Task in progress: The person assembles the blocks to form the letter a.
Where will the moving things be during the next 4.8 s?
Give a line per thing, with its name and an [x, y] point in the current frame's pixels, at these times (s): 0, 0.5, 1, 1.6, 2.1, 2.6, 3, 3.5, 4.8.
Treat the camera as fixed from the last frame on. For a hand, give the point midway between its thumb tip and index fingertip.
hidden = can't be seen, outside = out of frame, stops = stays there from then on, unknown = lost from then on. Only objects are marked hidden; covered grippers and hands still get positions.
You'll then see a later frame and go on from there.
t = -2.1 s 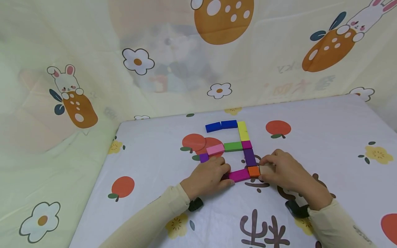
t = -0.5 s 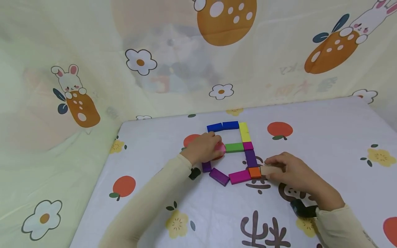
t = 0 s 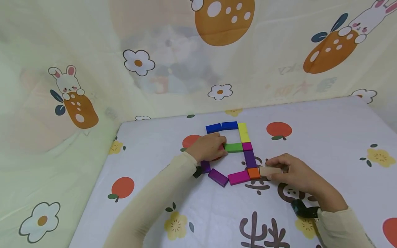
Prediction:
left hand: [232, 149] [232, 146] [229, 128] [229, 128] [230, 128] [230, 128] [230, 128] [235, 146] [234, 150]
right hand: [271, 169] [266, 161] [256, 146] [250, 141] [250, 140] [250, 141] [250, 140] [256, 153] [253, 155]

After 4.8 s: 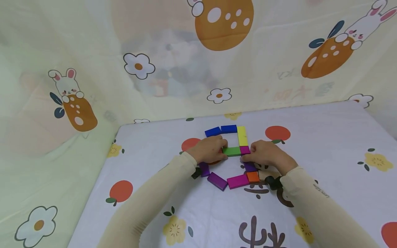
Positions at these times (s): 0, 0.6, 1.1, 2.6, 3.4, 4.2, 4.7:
left hand: [233, 153] [233, 153] [233, 152] [236, 182] [226, 153] [229, 152] [230, 152]
right hand: [252, 158] [253, 160] [253, 160] [259, 176] [260, 176] [258, 175] [257, 173]

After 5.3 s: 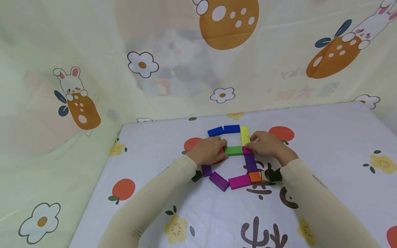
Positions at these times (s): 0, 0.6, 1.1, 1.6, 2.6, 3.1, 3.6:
left hand: [233, 152] [233, 152] [232, 152] [230, 153] [237, 182] [237, 182] unknown
right hand: [253, 143] [252, 138] [255, 147] [258, 156] [270, 177] [269, 176] unknown

